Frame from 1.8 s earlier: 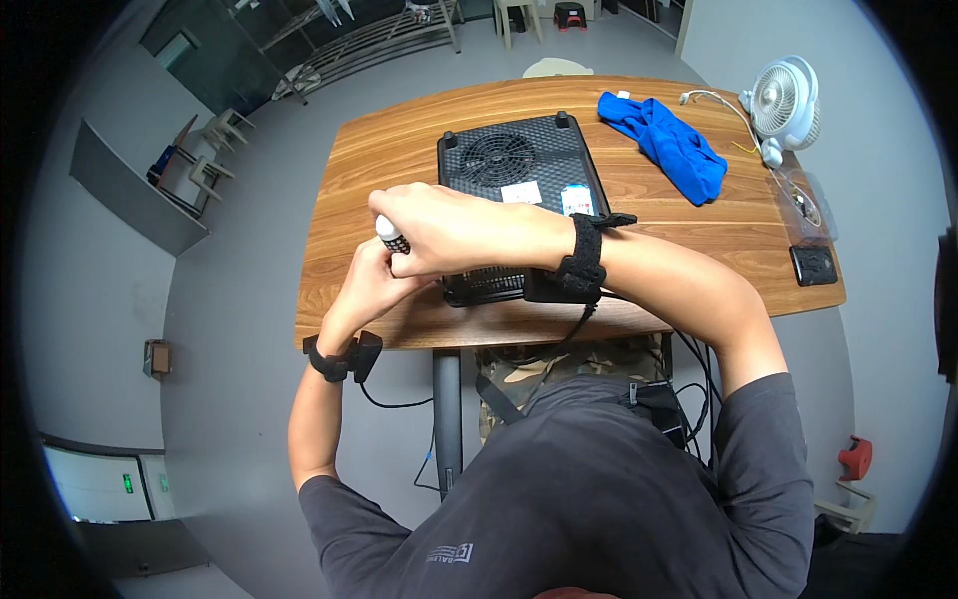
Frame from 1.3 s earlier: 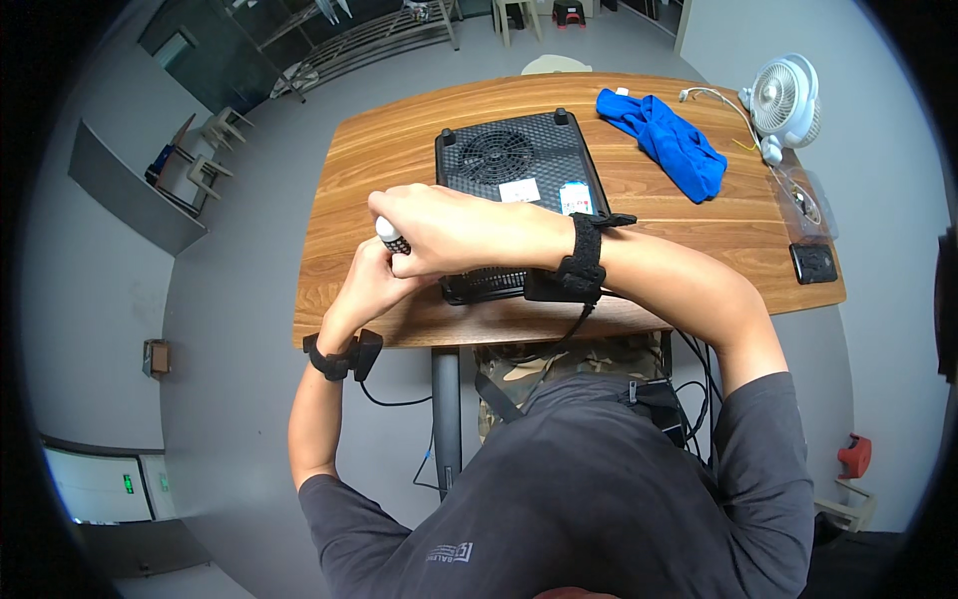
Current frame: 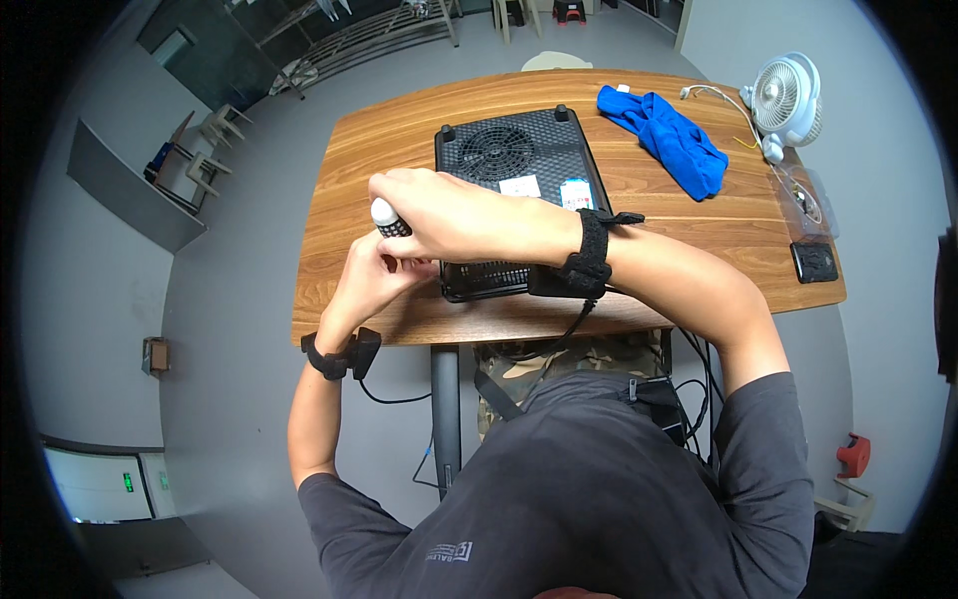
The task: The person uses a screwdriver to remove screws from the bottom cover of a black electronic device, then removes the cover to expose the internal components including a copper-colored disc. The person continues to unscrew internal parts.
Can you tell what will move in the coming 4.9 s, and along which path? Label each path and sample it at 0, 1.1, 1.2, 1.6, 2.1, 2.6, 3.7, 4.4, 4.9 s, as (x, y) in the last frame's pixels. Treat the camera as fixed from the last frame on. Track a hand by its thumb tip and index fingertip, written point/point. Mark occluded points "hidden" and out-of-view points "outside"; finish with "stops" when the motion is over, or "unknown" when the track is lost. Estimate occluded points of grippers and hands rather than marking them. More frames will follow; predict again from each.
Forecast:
screwdriver with stars-and-stripes handle: (395, 228) (414, 205) (415, 204) (414, 207) (414, 219) (413, 216) (414, 215) stops
left hand: (429, 270)/(417, 260) (441, 294)/(442, 288) stops
right hand: (386, 243)/(392, 202) (392, 216)/(410, 180) (392, 216)/(411, 179) (393, 222)/(413, 184) (399, 233)/(414, 195) stops

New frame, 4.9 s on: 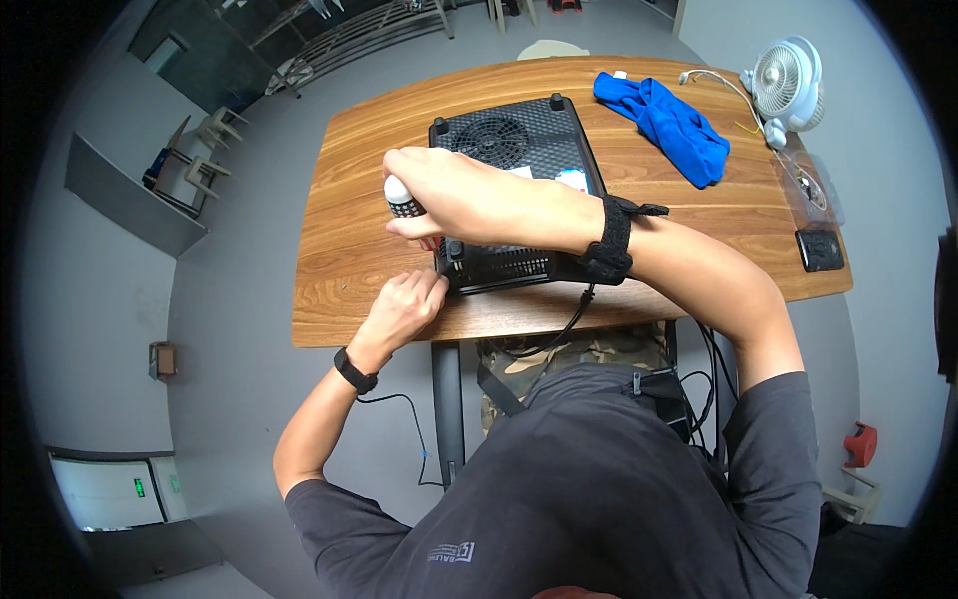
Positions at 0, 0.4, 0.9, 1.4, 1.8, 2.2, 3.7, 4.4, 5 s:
screwdriver with stars-and-stripes handle: (410, 213) (411, 214) (408, 211) (405, 208) (407, 210) (416, 169) (555, 40) (543, 54) (539, 54)
left hand: (435, 292)/(437, 286) (436, 290)/(433, 288) (429, 289)/(426, 283) (356, 277)/(354, 276) (347, 281)/(344, 281) (341, 268)/(339, 267) (555, 66)/(547, 63) (546, 81)/(535, 76) (548, 75)/(539, 69)
right hand: (391, 230)/(407, 189) (394, 234)/(410, 189) (394, 230)/(408, 187) (385, 231)/(402, 188) (390, 232)/(401, 188) (392, 183)/(418, 139) (540, 37)/(558, 22) (539, 50)/(545, 30) (540, 52)/(534, 34)

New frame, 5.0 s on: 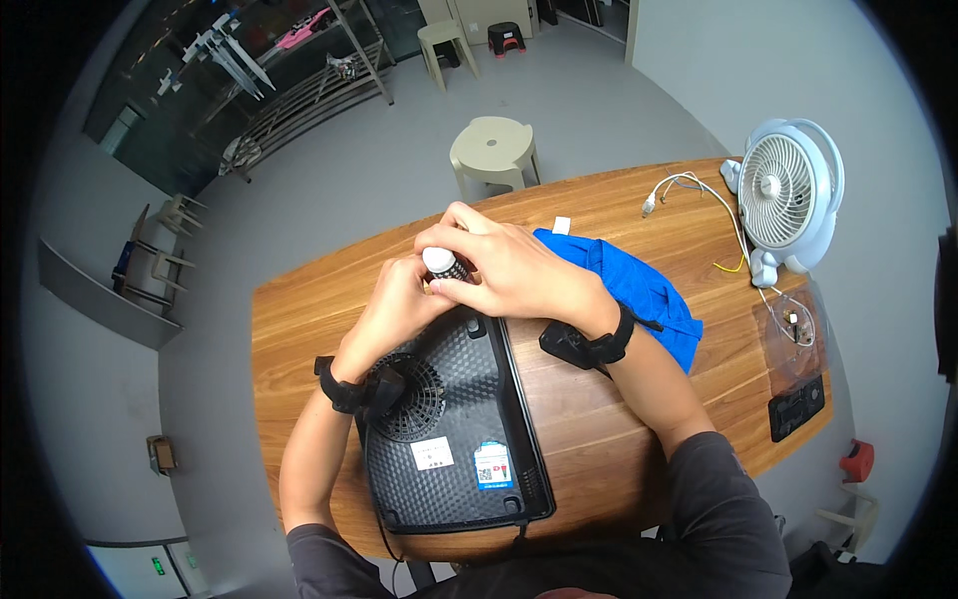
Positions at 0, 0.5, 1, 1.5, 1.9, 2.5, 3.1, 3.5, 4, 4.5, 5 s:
screwdriver with stars-and-stripes handle: (446, 270) (452, 258) (452, 261) (450, 262) (453, 256) (450, 259) (468, 251) (464, 249) (455, 264) stops
right hand: (441, 291)/(431, 251) (447, 273)/(442, 236) (438, 280)/(441, 242) (439, 285)/(435, 244) (445, 274)/(437, 237) (440, 284)/(418, 241) (444, 271)/(463, 240) (441, 270)/(463, 238) (439, 289)/(456, 253) (438, 279)/(458, 249) (437, 278)/(454, 246)

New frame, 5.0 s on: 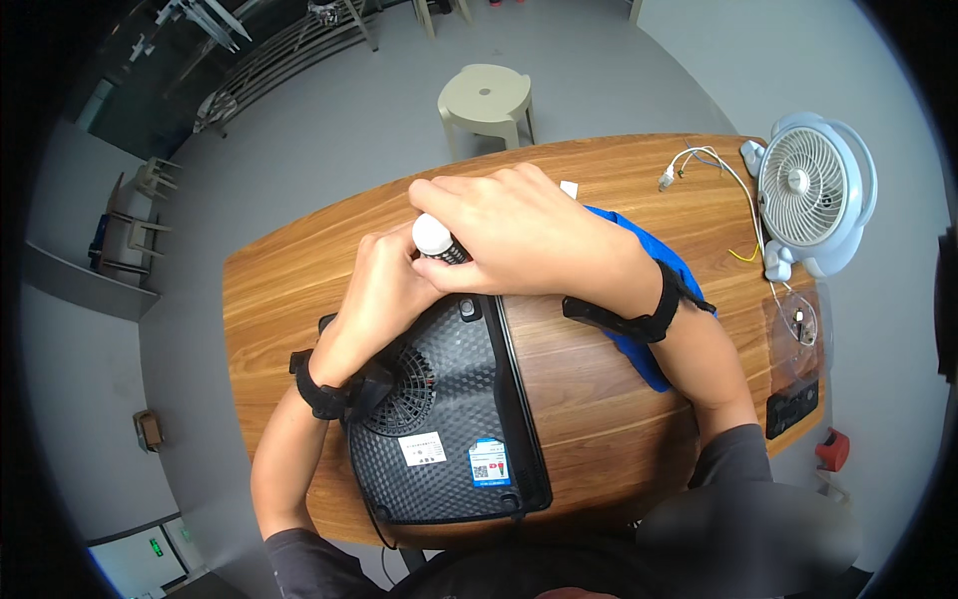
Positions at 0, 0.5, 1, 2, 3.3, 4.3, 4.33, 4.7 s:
right hand: (427, 261)/(448, 220) (425, 270)/(426, 226) (436, 269)/(427, 225) (431, 271)/(437, 234) (409, 279)/(447, 221) (423, 260)/(446, 222) (422, 258)/(447, 219) (425, 261)/(441, 234)

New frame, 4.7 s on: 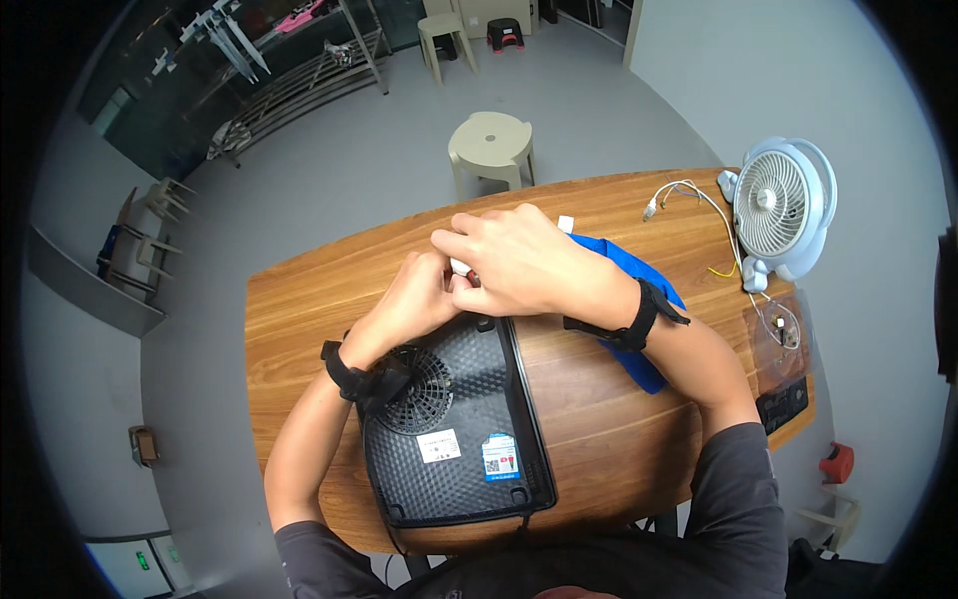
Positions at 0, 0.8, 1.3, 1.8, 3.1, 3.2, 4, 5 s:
screwdriver with stars-and-stripes handle: (461, 270) (457, 271) (464, 260) (460, 267) (445, 257) (444, 254) (454, 261) (452, 249)
left hand: (475, 287)/(463, 273) (482, 285)/(470, 271) (481, 281)/(457, 272) (481, 285)/(464, 268) (477, 277)/(458, 264) (478, 277)/(460, 263) (483, 282)/(462, 267) (482, 274)/(462, 250)
right hand: (452, 271)/(465, 251) (449, 276)/(462, 246) (457, 271)/(464, 243) (454, 266)/(473, 252) (446, 261)/(458, 240) (447, 263)/(459, 241) (450, 275)/(463, 238) (449, 266)/(465, 230)

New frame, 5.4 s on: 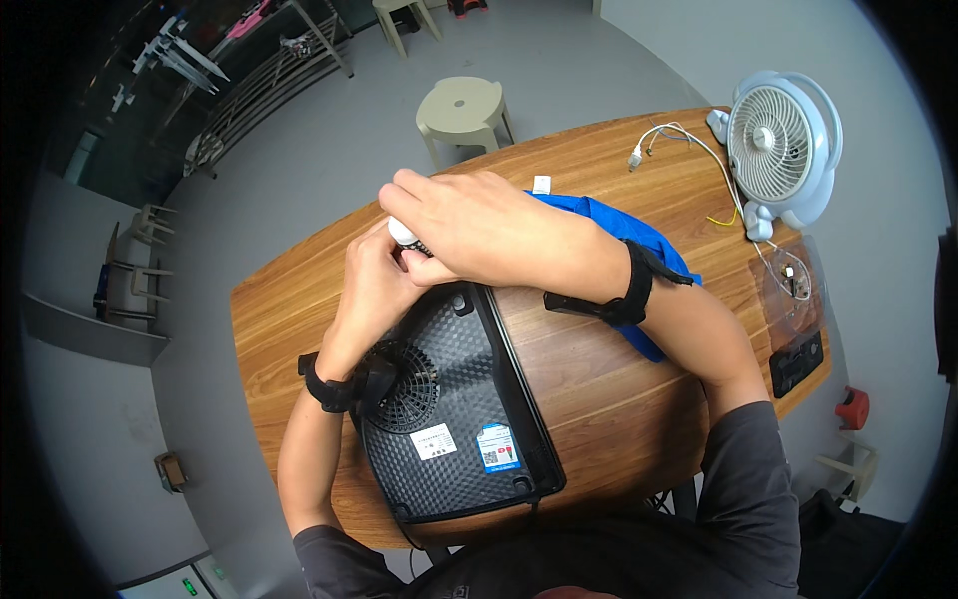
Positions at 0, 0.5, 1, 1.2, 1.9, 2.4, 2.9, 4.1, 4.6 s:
screwdriver with stars-and-stripes handle: (409, 237) (397, 233) (318, 322) (279, 372) (253, 408) (268, 390) (263, 328) (284, 318) (285, 318)
left hand: (453, 262)/(423, 242) (437, 285)/(422, 259) (389, 346)/(382, 343) (351, 385)/(345, 386) (328, 483)/(325, 483) (316, 470)/(308, 470) (296, 367)/(286, 338) (300, 337)/(293, 322) (305, 334)/(294, 326)
right hand: (414, 255)/(416, 213) (395, 254)/(404, 205) (297, 327)/(308, 266) (252, 368)/(264, 314) (227, 410)/(233, 367) (241, 393)/(246, 346) (240, 344)/(243, 304) (274, 337)/(270, 305) (274, 339)/(265, 306)

